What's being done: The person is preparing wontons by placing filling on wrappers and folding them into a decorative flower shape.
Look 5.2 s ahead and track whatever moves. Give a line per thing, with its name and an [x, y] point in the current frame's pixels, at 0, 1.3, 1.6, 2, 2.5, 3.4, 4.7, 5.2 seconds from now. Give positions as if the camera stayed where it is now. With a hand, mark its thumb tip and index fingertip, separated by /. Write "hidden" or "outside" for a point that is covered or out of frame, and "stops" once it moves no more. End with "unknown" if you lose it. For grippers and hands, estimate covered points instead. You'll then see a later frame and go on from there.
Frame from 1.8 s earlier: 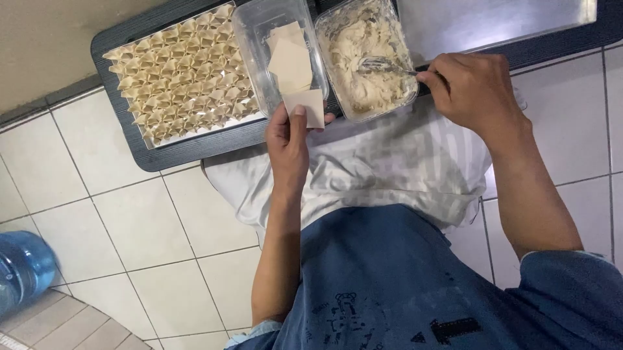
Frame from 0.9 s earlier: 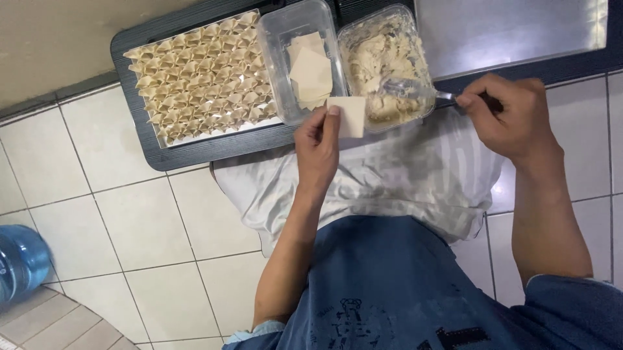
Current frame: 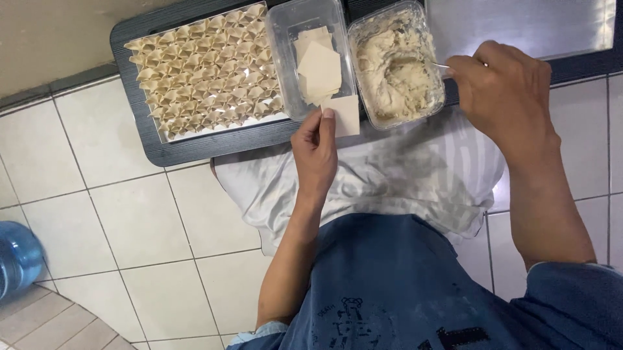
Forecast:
metal fork: [436, 65] [435, 85] [438, 80] [451, 76] [437, 84] [437, 71] [456, 71] [442, 94]
square wonton wrapper: [341, 117] [345, 118] [346, 117] [345, 116] [343, 114] [346, 117] [354, 113] [356, 106]
left hand: [329, 113]/[337, 131] [334, 114]/[337, 135] [334, 113]/[342, 127] [334, 113]/[343, 121] [331, 111]/[340, 119] [334, 115]/[341, 115] [339, 113]/[351, 115] [342, 111]/[353, 119]
right hand: [455, 69]/[453, 63] [458, 87]/[453, 80] [466, 83]/[457, 78] [477, 79]/[469, 79] [460, 85]/[457, 80] [461, 70]/[461, 83] [480, 68]/[486, 74] [463, 99]/[452, 92]

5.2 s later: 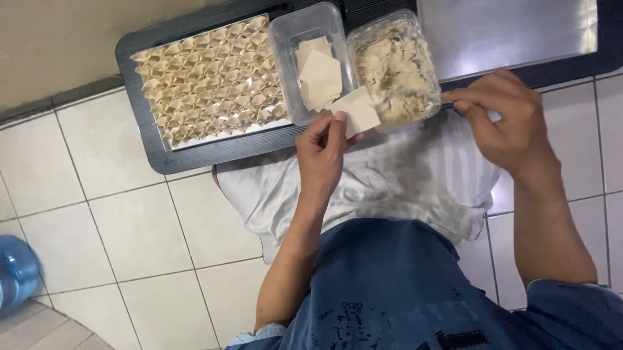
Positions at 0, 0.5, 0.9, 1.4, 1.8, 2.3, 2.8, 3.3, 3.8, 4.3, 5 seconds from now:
metal fork: [438, 100] [411, 111] [418, 103] [418, 112] [419, 109] [415, 112] [415, 109] [418, 118] [415, 116] [417, 113] [420, 110]
square wonton wrapper: [355, 112] [357, 124] [351, 118] [351, 117] [347, 119] [347, 117] [338, 118] [344, 122] [341, 117] [340, 116] [336, 115]
left hand: [342, 116]/[352, 125] [338, 130]/[355, 133] [333, 129]/[352, 132] [334, 131]/[351, 120] [331, 130]/[354, 138] [336, 135]/[349, 120] [327, 135]/[339, 156] [325, 136]/[346, 129] [333, 137]/[352, 131] [329, 135]/[352, 134] [321, 133]/[349, 131]
right hand: [458, 105]/[447, 98] [433, 105]/[419, 99] [445, 97]/[432, 89] [458, 108]/[432, 101] [474, 98]/[442, 97] [468, 119]/[436, 113] [469, 118]/[432, 107] [471, 119]/[438, 112] [472, 115]/[436, 111] [478, 122]/[441, 112] [472, 113]/[443, 110]

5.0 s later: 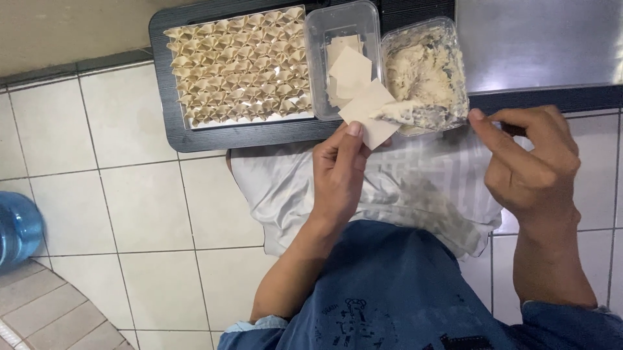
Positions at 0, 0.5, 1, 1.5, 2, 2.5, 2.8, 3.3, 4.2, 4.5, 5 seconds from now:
metal fork: [452, 119] [461, 124] [462, 125] [465, 117] [446, 123] [448, 117] [455, 125] stops
square wonton wrapper: [372, 114] [387, 114] [382, 115] [383, 111] [382, 118] [375, 116] [379, 116] [374, 118] [381, 124] [377, 121] [371, 112]
left hand: [355, 130]/[382, 131] [377, 141]/[388, 128] [369, 133]/[385, 139] [374, 136]/[390, 135] [361, 128]/[385, 123] [357, 128]/[386, 120] [367, 135]/[388, 135] [358, 131]/[379, 144] [365, 134]/[388, 135] [358, 129]/[383, 127] [351, 118]/[369, 129]
right hand: [506, 127]/[476, 121] [527, 131]/[492, 110] [524, 131]/[486, 115] [527, 124]/[490, 117] [502, 144]/[467, 131] [507, 136]/[469, 118] [520, 128]/[489, 118] [521, 126]/[484, 122] [511, 138]/[471, 126] [508, 134]/[479, 125] [513, 130]/[484, 125]

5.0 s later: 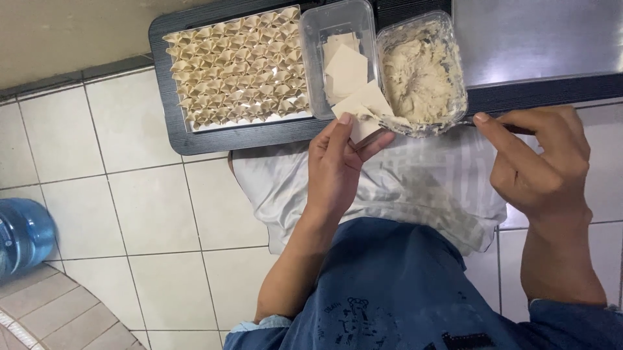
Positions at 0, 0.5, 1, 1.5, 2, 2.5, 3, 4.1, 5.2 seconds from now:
metal fork: [451, 124] [500, 93] [478, 75] [464, 65] [477, 66] [487, 66] [454, 117] [438, 118] [445, 114]
left hand: [344, 119]/[362, 129] [332, 119]/[356, 122] [335, 123]/[362, 118] [340, 122]/[365, 123] [342, 122]/[366, 121] [345, 122]/[369, 126] [351, 119]/[371, 140] [344, 131]/[363, 118] [347, 128]/[364, 135]
right hand: [508, 126]/[479, 122] [559, 112]/[529, 94] [500, 72]/[507, 76] [478, 57]/[489, 65] [485, 68]/[499, 68] [505, 69]/[514, 72] [476, 116]/[480, 114] [490, 121]/[458, 109] [497, 125]/[464, 119]

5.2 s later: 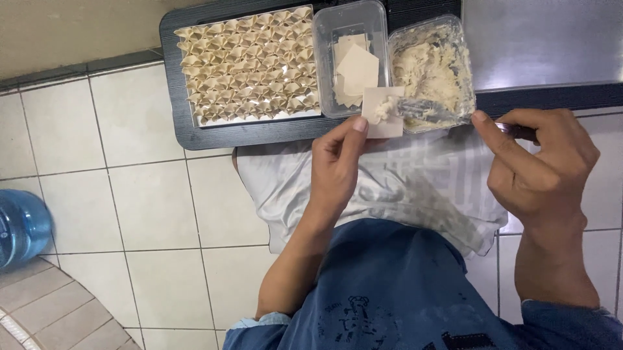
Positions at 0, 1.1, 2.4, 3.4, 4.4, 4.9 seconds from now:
metal fork: [458, 116] [448, 115] [461, 116] [455, 120] [507, 88] [470, 75]
square wonton wrapper: [383, 112] [374, 112] [378, 111] [375, 113] [374, 118] [389, 131]
left hand: [362, 126]/[377, 134] [351, 124]/[364, 145] [362, 130]/[382, 117] [359, 128]/[377, 123] [360, 125]/[379, 117] [376, 136]/[394, 123]
right hand: [509, 128]/[477, 122] [503, 140]/[465, 119] [518, 131]/[488, 114] [516, 119]/[488, 117] [545, 101]/[535, 101] [491, 83]/[492, 97]

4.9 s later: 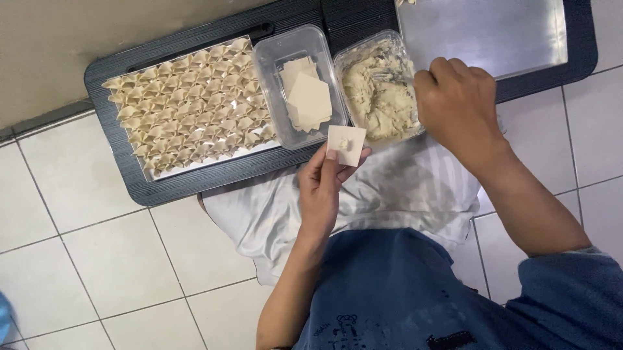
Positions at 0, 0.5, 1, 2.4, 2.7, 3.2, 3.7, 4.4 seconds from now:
metal fork: [411, 78] [415, 77] [434, 79] [412, 121] [411, 124] [413, 120] [414, 122] [417, 124]
square wonton wrapper: [346, 146] [346, 141] [350, 138] [335, 136] [331, 133] [330, 135] [341, 135] [338, 134]
left hand: [333, 153]/[348, 137] [332, 148]/[347, 131] [339, 146]/[352, 130] [321, 148]/[332, 130] [322, 154]/[335, 145] [320, 155]/[338, 168] [322, 152]/[341, 156] [326, 158]/[336, 139]
right hand: [431, 82]/[435, 96] [430, 76]/[434, 80] [453, 82]/[452, 80] [462, 109]/[438, 114] [468, 116]/[436, 117] [464, 115]/[433, 117] [465, 114]/[442, 121] [480, 117]/[447, 114]

